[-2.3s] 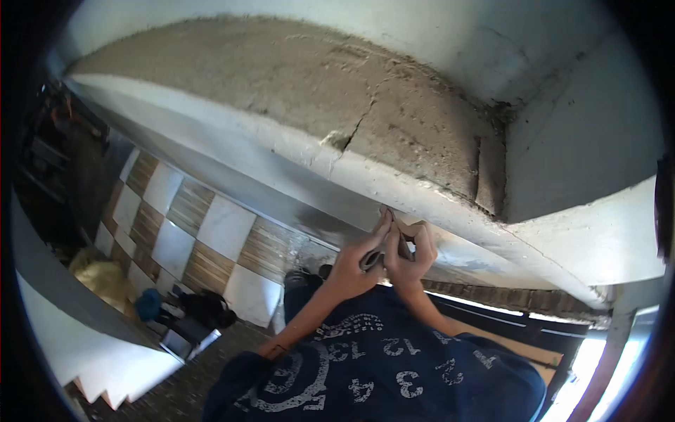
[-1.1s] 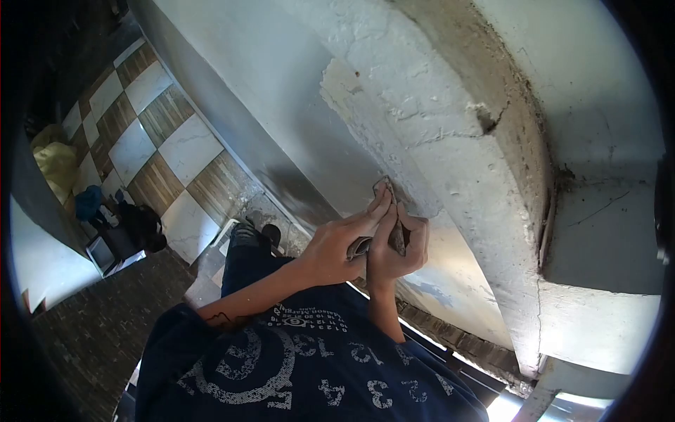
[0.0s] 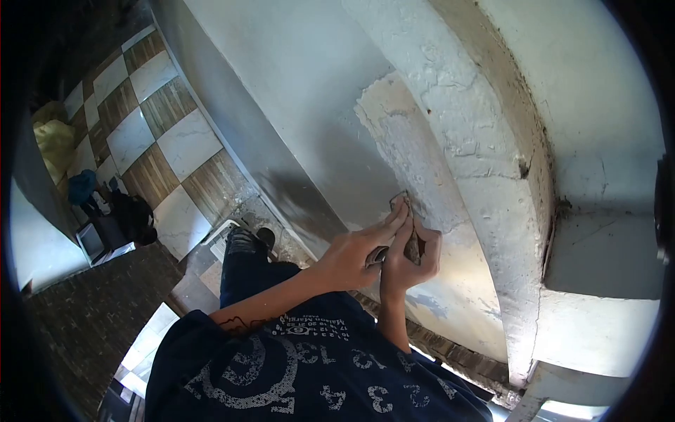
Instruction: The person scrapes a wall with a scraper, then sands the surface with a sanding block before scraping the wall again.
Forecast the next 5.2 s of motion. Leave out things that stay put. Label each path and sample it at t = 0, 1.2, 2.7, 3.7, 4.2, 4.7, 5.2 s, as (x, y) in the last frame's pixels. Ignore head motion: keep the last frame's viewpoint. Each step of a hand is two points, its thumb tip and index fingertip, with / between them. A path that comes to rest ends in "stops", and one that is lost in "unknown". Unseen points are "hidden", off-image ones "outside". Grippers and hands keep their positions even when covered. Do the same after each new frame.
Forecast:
flat metal scraper blade: (408, 226) (396, 213) (373, 192) (351, 158) (377, 220) (405, 261) (399, 251)
folded piece of sandpaper: (378, 255) (359, 234) (332, 206) (310, 174) (337, 233) (367, 268) (362, 259)
left hand: (378, 255)/(405, 205) (359, 238)/(387, 189) (344, 213)/(358, 192) (324, 185)/(342, 159) (348, 237)/(362, 209) (369, 265)/(388, 239) (369, 265)/(390, 232)
right hand: (407, 215)/(410, 218) (393, 201)/(398, 201) (371, 181)/(385, 176) (359, 142)/(365, 142) (380, 206)/(384, 206) (407, 239)/(412, 242) (404, 236)/(410, 237)

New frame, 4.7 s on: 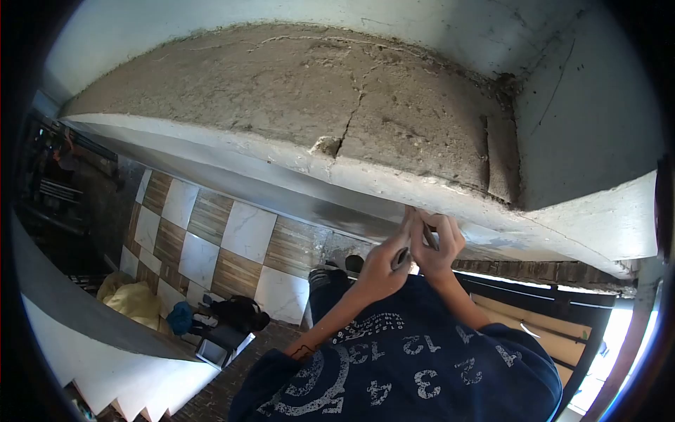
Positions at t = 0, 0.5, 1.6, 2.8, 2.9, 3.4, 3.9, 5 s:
flat metal scraper blade: (427, 233) (416, 229) (424, 225) (399, 210) (413, 216) (391, 207) (424, 218) (388, 203)
folded piece of sandpaper: (401, 257) (390, 254) (404, 259) (384, 245) (401, 254) (380, 243) (406, 259) (377, 239)
left hand: (402, 254)/(404, 222) (400, 254)/(400, 217) (403, 258)/(406, 232) (387, 249)/(387, 212) (397, 253)/(397, 216) (393, 250)/(391, 218) (413, 260)/(409, 209) (386, 247)/(384, 212)
right hand: (413, 215)/(416, 216) (412, 213)/(414, 213) (413, 218)/(419, 219) (396, 204)/(397, 207) (403, 208)/(407, 211) (387, 200)/(389, 202) (422, 209)/(426, 217) (383, 196)/(386, 199)

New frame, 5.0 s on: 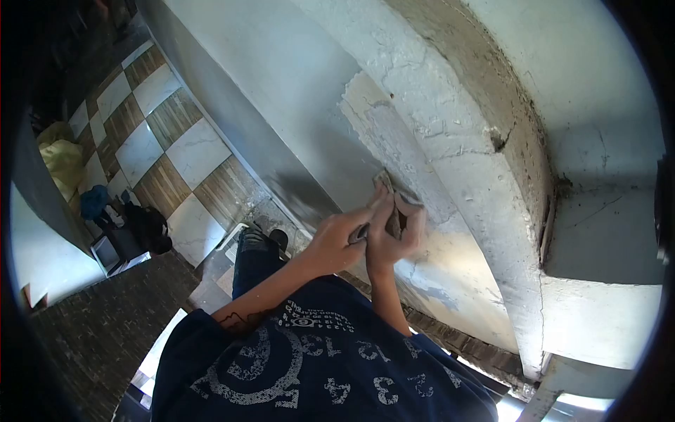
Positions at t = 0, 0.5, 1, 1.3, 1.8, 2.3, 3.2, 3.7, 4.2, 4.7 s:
flat metal scraper blade: (391, 207) (392, 214) (379, 236) (363, 240) (545, 115) (485, 81) (489, 91) (491, 91) (497, 112) hidden
folded piece of sandpaper: (359, 233) (359, 239) (287, 188) (236, 147) (341, 43) hidden hidden (341, 35) (349, 30) (347, 35)
left hand: (364, 245)/(380, 212) (356, 244)/(377, 205) (295, 186)/(305, 146) (264, 104)/(264, 22) (347, 69)/outside (350, 54)/outside (367, 69)/outside (381, 87)/outside (388, 69)/outside (384, 67)/(395, 2)
right hand: (393, 198)/(395, 202) (392, 201)/(394, 209) (383, 233)/(388, 235) (365, 237)/(370, 233) (545, 190)/(547, 160) (456, 172)/(489, 112) (443, 162)/(486, 115) (468, 175)/(505, 108) (437, 180)/(503, 109) (453, 139)/(521, 132)

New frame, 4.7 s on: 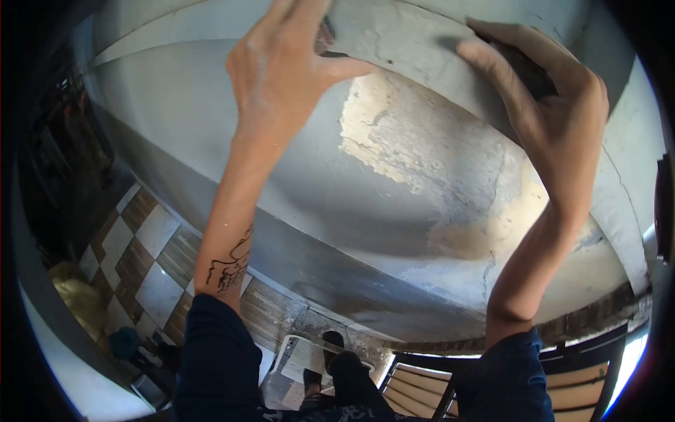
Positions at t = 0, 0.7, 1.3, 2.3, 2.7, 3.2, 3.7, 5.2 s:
flat metal scraper blade: hidden hidden hidden (499, 261) (495, 249) (474, 251) (453, 267) (443, 244)
folded piece of sandpaper: (326, 37) (322, 35) (316, 29) (301, 24) (302, 25) (306, 18) (335, 36) (418, 247)
left hand: (367, 59)/outside (390, 55)/outside (376, 58)/outside (353, 45)/outside (355, 45)/outside (369, 42)/outside (393, 61)/(382, 2) (440, 233)/(431, 236)
right hand: (459, 66)/(496, 33) (464, 31)/(476, 28) (488, 38)/(500, 40) (495, 259)/(502, 263) (493, 253)/(502, 256) (473, 254)/(482, 255) (449, 277)/(453, 276) (437, 243)/(432, 236)

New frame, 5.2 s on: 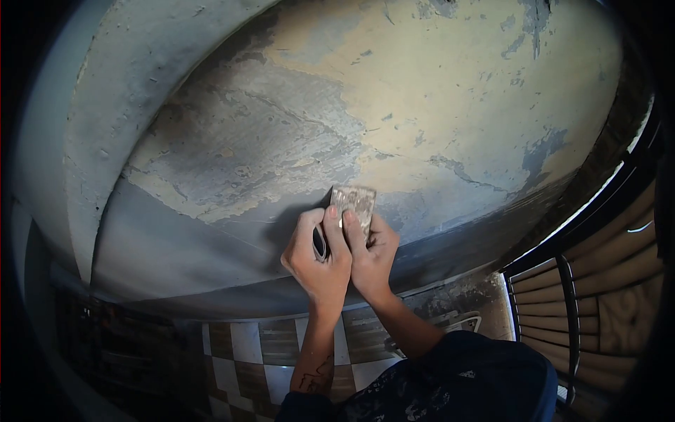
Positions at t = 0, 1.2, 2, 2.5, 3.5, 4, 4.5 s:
flat metal scraper blade: (353, 209) (367, 204) (374, 203) (368, 202) (374, 204) (368, 237) (381, 222)
folded piece of sandpaper: (320, 242) (332, 239) (340, 238) (338, 243) (348, 241) (347, 261) (356, 282)
left hand: (329, 207)/(329, 215) (340, 205)/(342, 213) (349, 199)/(354, 211) (341, 208)/(352, 215) (347, 211)/(358, 216) (353, 238)/(363, 242) (353, 262)/(340, 235)
right hand: (347, 213)/(340, 210) (361, 208)/(354, 213) (369, 203)/(365, 202) (367, 220)/(370, 216) (372, 211)/(376, 217) (374, 242)/(380, 207) (377, 216)/(374, 197)

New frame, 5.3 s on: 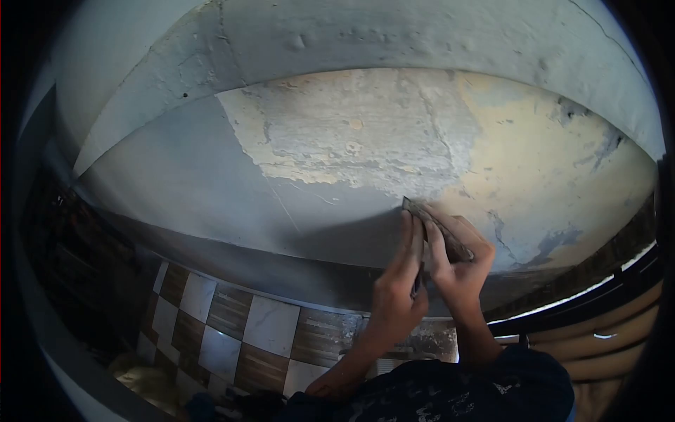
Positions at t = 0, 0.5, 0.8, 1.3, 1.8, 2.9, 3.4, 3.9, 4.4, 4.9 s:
flat metal scraper blade: (435, 227) (427, 234) (412, 224) (436, 232) (420, 226) (451, 224) (426, 203) (431, 205) (376, 194) (415, 199)
folded piece of sandpaper: (417, 283) (407, 280) (403, 276) (422, 288) (409, 285) (396, 268) (404, 241) (410, 240) (361, 232) (396, 234)
left hand: (419, 274)/(416, 219) (417, 267)/(404, 218) (405, 273)/(398, 220) (421, 275)/(418, 224) (412, 272)/(404, 220) (415, 249)/(421, 238) (413, 209)/(428, 215) (421, 215)/(434, 212) (367, 203)/(383, 202) (406, 207)/(423, 209)
right hand: (433, 227)/(429, 210) (422, 235)/(419, 211) (413, 231)/(408, 208) (435, 231)/(432, 209) (420, 229)/(414, 208) (452, 226)/(454, 206) (429, 215)/(429, 196) (430, 215)/(431, 199) (381, 199)/(381, 185) (406, 205)/(404, 187)

